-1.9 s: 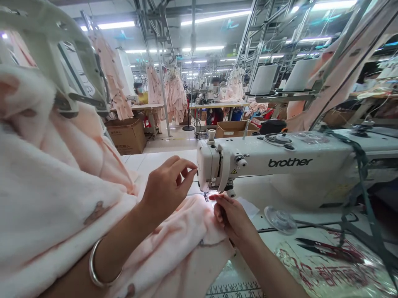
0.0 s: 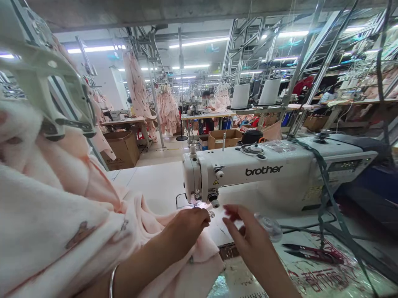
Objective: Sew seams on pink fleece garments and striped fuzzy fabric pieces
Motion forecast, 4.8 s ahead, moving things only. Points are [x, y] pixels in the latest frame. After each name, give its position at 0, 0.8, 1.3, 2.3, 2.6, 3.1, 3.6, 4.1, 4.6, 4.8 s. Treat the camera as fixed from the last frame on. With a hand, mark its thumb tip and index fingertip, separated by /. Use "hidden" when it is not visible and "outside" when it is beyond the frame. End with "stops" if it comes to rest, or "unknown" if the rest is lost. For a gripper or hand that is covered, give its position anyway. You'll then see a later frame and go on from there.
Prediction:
black and red thread snips: [311, 254] [311, 254] [311, 254] [311, 254] [300, 248] [266, 248] [227, 242] [266, 233] [298, 226] [298, 226]
dark green ribbon strip: [325, 182] [325, 182] [325, 182] [325, 182] [325, 182] [325, 182] [308, 176] [321, 174] [318, 172] [318, 172]
left hand: [206, 223]/[210, 224] [208, 246]/[214, 253] [209, 242]/[213, 247] [215, 247]/[220, 249] [206, 249]/[213, 254] [210, 235]/[213, 239] [212, 235]/[215, 240] [205, 228]/[209, 229] [212, 232]/[216, 233] [209, 231]/[213, 233]
right hand: [222, 218]/[222, 214] [216, 208]/[219, 210] [216, 211]/[216, 212] [260, 243]/[257, 245] [309, 251]/[291, 238] [281, 256]/[261, 240] [240, 247]/[235, 247] [269, 213]/[263, 210] [226, 228]/[227, 239] [224, 219]/[225, 214]

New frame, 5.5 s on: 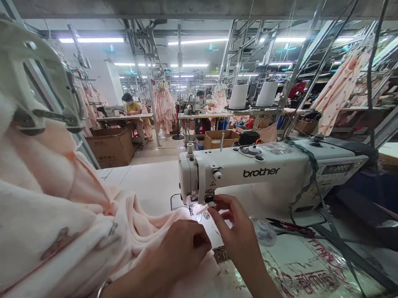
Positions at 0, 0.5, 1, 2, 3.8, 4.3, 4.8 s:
white sewing thread: [206, 217] [207, 219] [212, 240] [189, 209] [200, 227] [188, 211] [190, 211]
left hand: [204, 244]/[210, 251] [202, 245]/[208, 252] [207, 238]/[210, 241] [184, 212]/[186, 215] [188, 229]/[193, 238] [183, 216]/[187, 218] [183, 210]/[185, 215]
right hand: [212, 207]/[216, 200] [211, 213]/[214, 219] [217, 237]/[218, 247] [197, 209]/[202, 220] [210, 225]/[210, 229] [199, 203]/[200, 207] [196, 208]/[197, 210]

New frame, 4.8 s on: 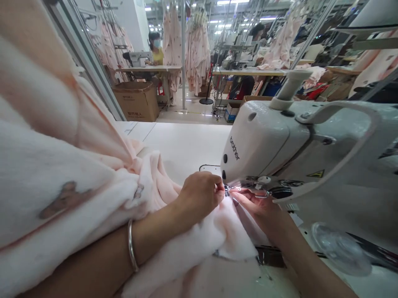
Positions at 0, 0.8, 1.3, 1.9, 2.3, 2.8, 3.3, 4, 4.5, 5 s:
right hand: [236, 189]/[235, 191] [228, 194]/[228, 198] [236, 196]/[233, 198] [228, 190]/[233, 203] [237, 186]/[238, 189] [232, 192]/[233, 196] [233, 191]/[231, 195] [234, 192]/[229, 192] [230, 191]/[234, 199] [228, 190]/[233, 197]

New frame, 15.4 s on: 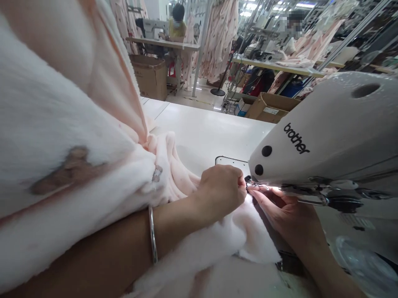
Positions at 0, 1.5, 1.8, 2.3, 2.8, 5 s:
pink fleece garment: [90, 161] [90, 161] [90, 161] [90, 161] [94, 149] [85, 168]
white sewing thread: [247, 189] [247, 187] [248, 187] [248, 189] [263, 194] hidden
left hand: [238, 185]/[241, 191] [242, 185]/[240, 193] [240, 186]/[238, 194] [242, 191]/[244, 190] [244, 192]/[232, 187] outside/[234, 262]
right hand: [254, 191]/[254, 189] [255, 190]/[251, 188] [254, 189]/[252, 187] [250, 188]/[250, 191] [277, 178]/[268, 182] [283, 193]/[277, 189]

